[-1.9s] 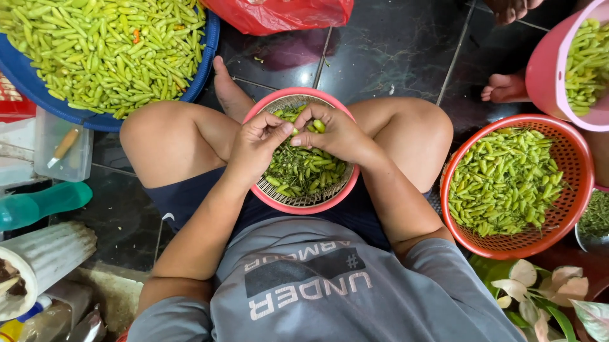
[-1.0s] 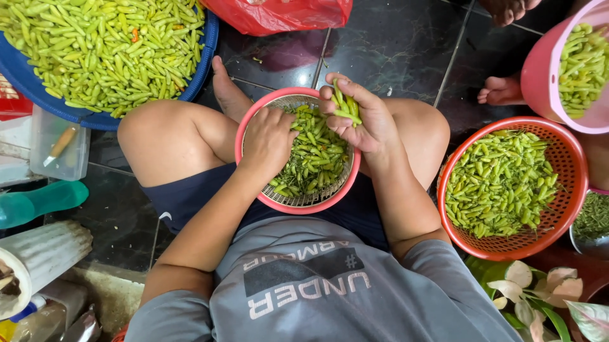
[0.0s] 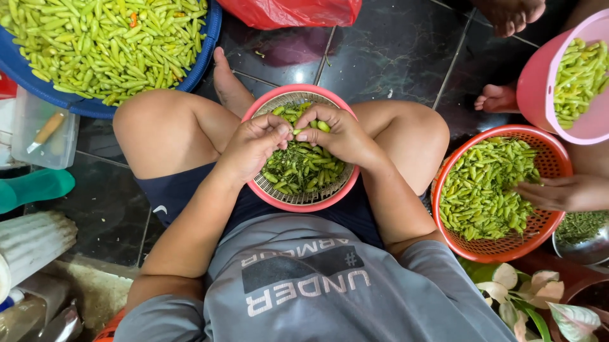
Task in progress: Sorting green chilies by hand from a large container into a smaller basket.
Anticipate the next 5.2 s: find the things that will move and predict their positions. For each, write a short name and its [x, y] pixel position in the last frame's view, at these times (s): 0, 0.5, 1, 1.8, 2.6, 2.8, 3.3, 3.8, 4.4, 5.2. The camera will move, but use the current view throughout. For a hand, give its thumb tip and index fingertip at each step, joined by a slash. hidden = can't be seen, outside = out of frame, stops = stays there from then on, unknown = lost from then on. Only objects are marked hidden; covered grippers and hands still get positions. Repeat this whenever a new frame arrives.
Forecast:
handful of green chilies: [319, 126] [343, 115] [321, 117] [330, 124] [328, 108] [325, 112] [329, 114] [328, 112] [321, 114] [339, 111]
left hand: [287, 127]/[291, 125] [300, 127]/[300, 126] [292, 125]/[289, 129] [303, 135]/[305, 137] [288, 118]/[288, 117] [289, 119]/[292, 121] [293, 118]/[295, 117] [298, 124]/[295, 121] [297, 129]/[297, 131] [287, 137]/[294, 124]
right hand: [297, 137]/[298, 127] [341, 97]/[330, 85] [296, 125]/[296, 112] [332, 97]/[322, 113] [314, 104]/[310, 94] [305, 112]/[304, 103] [326, 100]/[315, 99] [317, 100]/[310, 98] [302, 115]/[301, 109] [341, 92]/[334, 90]

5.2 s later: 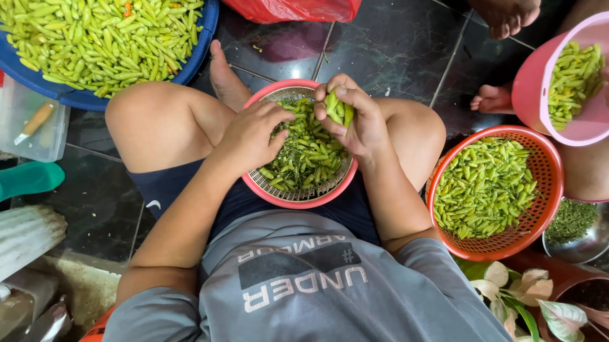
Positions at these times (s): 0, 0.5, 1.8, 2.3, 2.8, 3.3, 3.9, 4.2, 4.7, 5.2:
handful of green chilies: [338, 108] [333, 109] [326, 117] [316, 120] [323, 115] [313, 130] [345, 112] [341, 114] [320, 118] [325, 124]
left hand: [285, 133]/[292, 121] [290, 121]/[290, 122] [280, 107]/[282, 119] [293, 101]/[288, 110] [304, 111]/[299, 106] [293, 123]/[285, 124] [285, 122]/[285, 115] [292, 119]/[283, 117] [292, 116]/[293, 130] [303, 137]/[298, 141]
right hand: [341, 89]/[334, 87] [326, 99]/[325, 90] [316, 112]/[315, 106] [301, 121]/[300, 116] [300, 118]/[303, 110] [299, 135]/[298, 128] [344, 107]/[341, 95] [340, 101]/[339, 100] [305, 123]/[303, 111] [326, 103]/[319, 109]

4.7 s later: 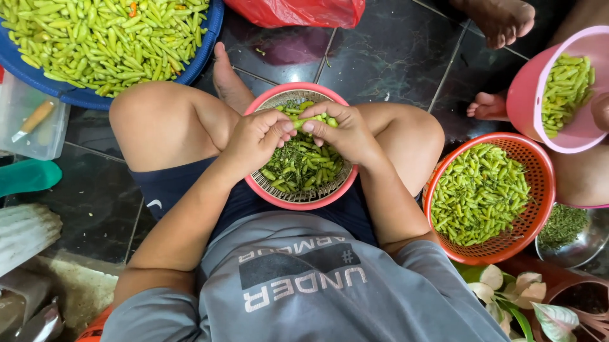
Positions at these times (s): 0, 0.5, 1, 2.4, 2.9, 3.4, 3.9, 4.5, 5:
handful of green chilies: [322, 122] [327, 127] [343, 121] [329, 120] [339, 119] [347, 114] [330, 117] [329, 124] [354, 112]
left hand: [294, 120]/[295, 134] [305, 140]/[300, 144] [292, 116]/[294, 114] [300, 123]/[302, 139] [305, 139]/[300, 151] [307, 112]/[303, 111] [295, 106]/[294, 102] [307, 114]/[308, 115] [297, 124]/[303, 119]
right hand: [307, 127]/[305, 115] [328, 107]/[321, 114] [340, 101]/[343, 100] [315, 116]/[311, 111] [342, 97]/[330, 101] [347, 97]/[350, 98] [314, 119]/[313, 104] [312, 127]/[311, 117] [362, 100]/[349, 96]

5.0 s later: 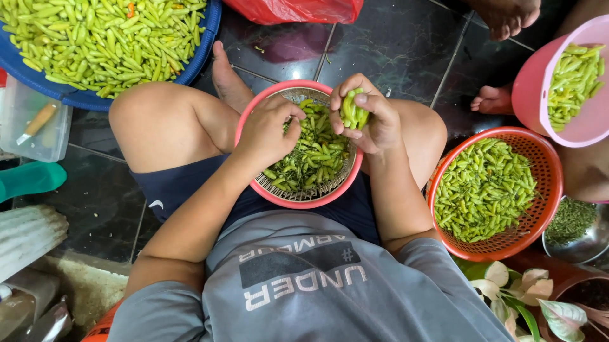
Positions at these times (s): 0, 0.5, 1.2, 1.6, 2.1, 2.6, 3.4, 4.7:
handful of green chilies: [353, 109] [343, 111] [329, 110] [334, 108] [331, 108] [330, 117] [344, 112] [324, 116]
left hand: [296, 122]/[302, 118] [309, 132]/[311, 129] [286, 97]/[289, 96] [291, 109]/[293, 109] [289, 113]/[295, 93] [303, 124]/[307, 104] [285, 139]/[287, 126] [298, 124]/[302, 121]
right hand: [360, 97]/[347, 93] [335, 102]/[334, 97] [314, 111]/[316, 101] [320, 105]/[322, 97] [316, 106]/[316, 92] [314, 119]/[312, 108] [342, 95]/[341, 96] [308, 116]/[308, 111]

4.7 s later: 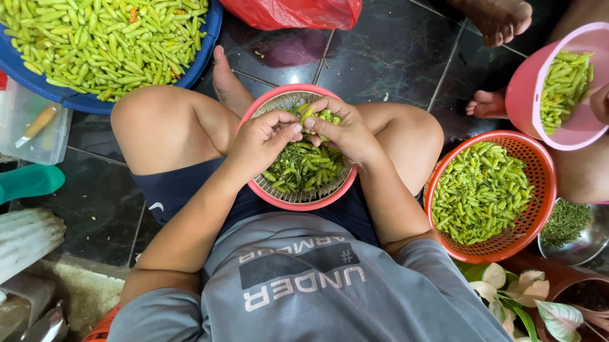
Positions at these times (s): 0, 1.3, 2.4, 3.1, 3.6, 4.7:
handful of green chilies: [323, 120] [338, 122] [317, 126] [321, 123] [329, 121] [336, 138]
left hand: [297, 128]/[301, 124] [301, 135]/[299, 134] [295, 125]/[291, 129] [300, 130]/[301, 138] [300, 136]/[300, 145] [292, 137]/[292, 128]
right hand: [307, 119]/[307, 114] [339, 99]/[333, 105] [300, 134]/[301, 120] [310, 123]/[310, 113] [328, 106]/[323, 108] [335, 118]/[327, 118]

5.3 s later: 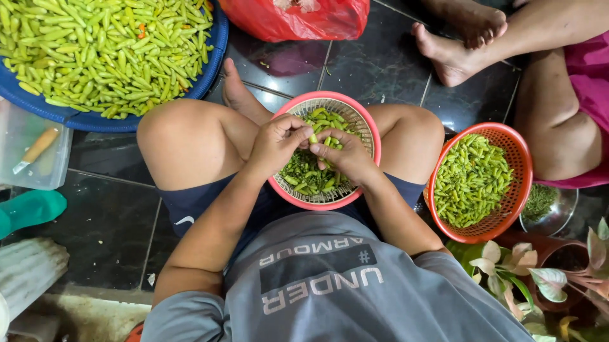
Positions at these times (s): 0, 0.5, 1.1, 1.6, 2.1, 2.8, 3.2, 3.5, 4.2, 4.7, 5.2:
small pink-rimmed basket: [323, 151] [323, 151] [323, 151] [323, 151] [323, 151] [353, 123] [348, 126] [354, 123] [336, 103] [322, 62] [321, 61]
handful of green chilies: [330, 145] [331, 147] [355, 157] [327, 59] hidden hidden hidden hidden hidden hidden hidden
left hand: [311, 130]/[311, 131] [314, 135]/[314, 136] [316, 118]/[319, 126] [375, 151]/[374, 153] [378, 165]/[377, 162] [365, 95]/[368, 83] [353, 103]/[350, 97] [360, 97]/[355, 92] [340, 82]/[337, 78] [327, 39]/[326, 40] [337, 42]/[333, 45]
right hand: [313, 146]/[315, 142] [314, 157]/[316, 144] [344, 160]/[341, 152] [318, 32]/[319, 44] [352, 60]/[348, 47] [382, 92]/[384, 77] [377, 91]/[378, 75] [385, 77]/[389, 59] [370, 83]/[375, 68] [363, 40]/[365, 37] [340, 48]/[341, 39]

